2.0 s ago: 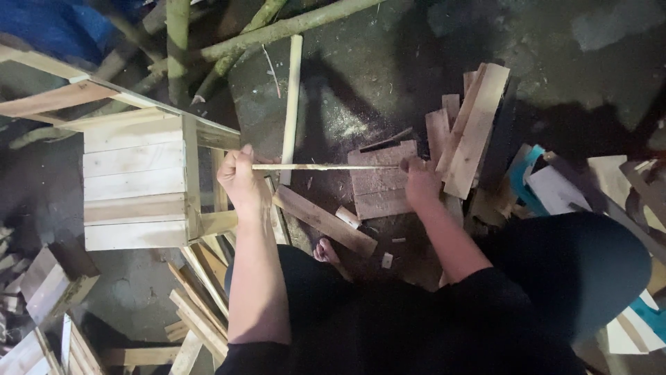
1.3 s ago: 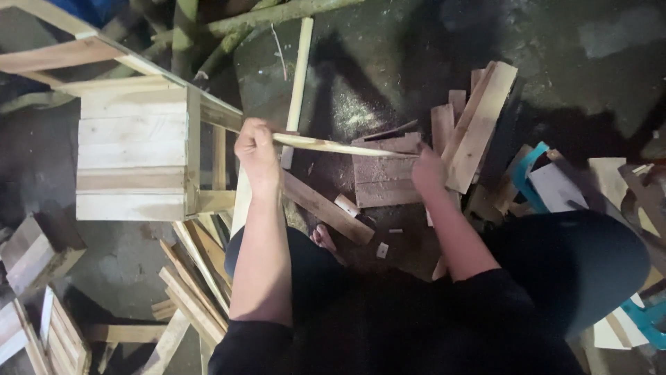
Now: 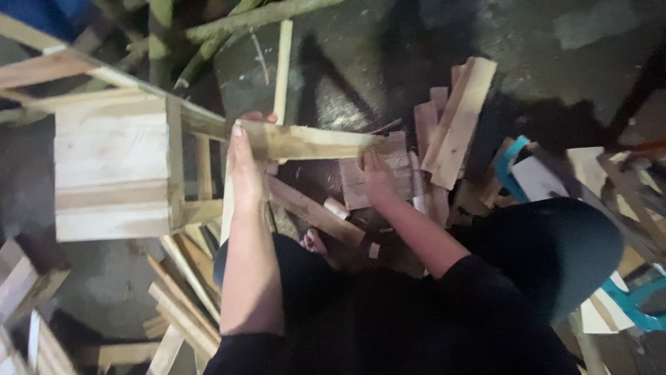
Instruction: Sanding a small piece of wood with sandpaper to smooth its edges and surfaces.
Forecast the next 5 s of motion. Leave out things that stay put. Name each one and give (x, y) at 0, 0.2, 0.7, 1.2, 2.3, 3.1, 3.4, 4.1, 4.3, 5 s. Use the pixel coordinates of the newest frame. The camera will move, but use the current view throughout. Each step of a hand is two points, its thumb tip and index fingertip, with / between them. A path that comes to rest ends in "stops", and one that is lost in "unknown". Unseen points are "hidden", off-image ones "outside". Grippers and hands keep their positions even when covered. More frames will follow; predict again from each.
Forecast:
brown-streaked wooden plank: (310, 144) (313, 147) (379, 123) (438, 91) (428, 121) (401, 123) (399, 125) (410, 116) (401, 117) (383, 121)
folded brown sandpaper: (364, 160) (375, 179) (403, 189) (415, 170) (424, 184) (406, 185) (406, 186) (418, 184) (411, 184) (396, 185)
long pale yellow plank: hidden hidden hidden hidden (246, 233) (246, 233) (246, 233) (246, 233) (246, 233) (249, 248)
weathered gray plank: hidden hidden hidden hidden (244, 257) (233, 286) (223, 288) (211, 290) stops
left hand: (237, 131)/(257, 117) (257, 139)/(254, 121) (351, 165)/(332, 147) (244, 195)/(241, 182) (276, 276)/(272, 285) (264, 327)/(265, 330) (258, 322)/(265, 325) (264, 277)/(274, 283) (287, 285)/(282, 280) (290, 309)/(274, 323)
right hand: (364, 176)/(365, 159) (384, 180)/(384, 180) (390, 163)/(385, 175) (412, 153)/(415, 153) (423, 163)/(426, 169) (409, 167)/(407, 174) (408, 168)/(409, 174) (415, 165)/(414, 169) (406, 170)/(408, 173) (387, 174)/(388, 174)

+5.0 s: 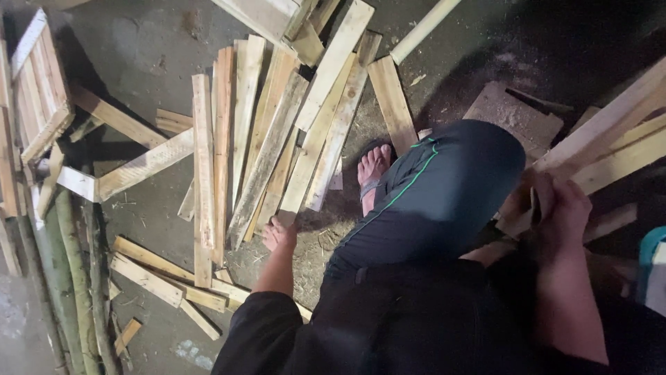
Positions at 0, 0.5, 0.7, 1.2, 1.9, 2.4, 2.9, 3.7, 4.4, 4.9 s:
brown-streaked wooden plank: (604, 127) (605, 117) (604, 117) (602, 100) (596, 113) (608, 100) (649, 95) (661, 84) (635, 91) outside
folded brown sandpaper: (541, 198) (536, 195) (538, 193) (531, 183) (516, 198) (527, 199) (547, 193) (534, 181) (527, 176) (543, 186)
long pale yellow plank: (315, 141) (311, 156) (303, 162) (328, 87) outside (579, 21) (605, 109) (614, 103) (637, 113) outside
left hand: (300, 218)/(275, 218) (289, 236)/(282, 229) (274, 235)/(271, 235) (269, 204)/(261, 199) (373, 62)/(375, 50) (442, 143)/(449, 131) (462, 179)/(460, 180) (454, 179)/(449, 178) (465, 183)/(455, 187) (467, 177)/(451, 170)
right hand: (544, 181)/(540, 181) (534, 181)/(537, 177) (542, 178)/(539, 177) (553, 166)/(546, 154) (538, 187)/(537, 172) (551, 185)/(552, 165) (563, 169)/(569, 167) (545, 154)/(550, 144) (540, 153)/(547, 143) (545, 157)/(549, 141)

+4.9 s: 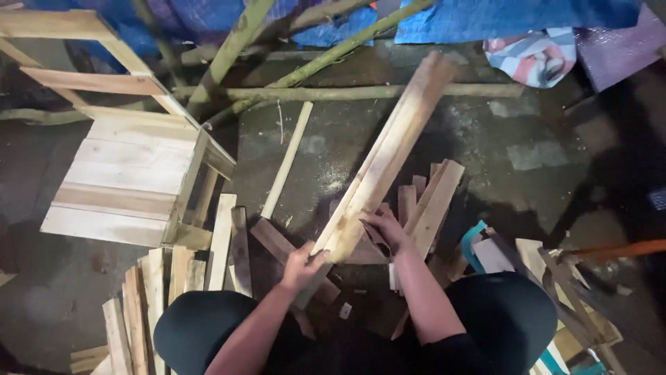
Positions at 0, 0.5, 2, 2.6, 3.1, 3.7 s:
brown-streaked wooden plank: (390, 158) (398, 163) (404, 166) (331, 149) (383, 180) (345, 176)
folded brown sandpaper: (377, 235) (348, 252) hidden (390, 244) (375, 241) (364, 239)
long pale yellow plank: (366, 169) (361, 171) (426, 151) (343, 179) (390, 135) (341, 119)
left hand: (329, 253)/(318, 254) (317, 225)/(291, 192) (324, 227)/(310, 175) (356, 198)/(353, 179) (375, 213)/(371, 185) (355, 204)/(352, 188)
right hand: (364, 219)/(363, 209) (340, 236)/(343, 223) (388, 190)/(381, 184) (381, 219)/(375, 196) (370, 221)/(379, 223) (356, 208)/(365, 199)

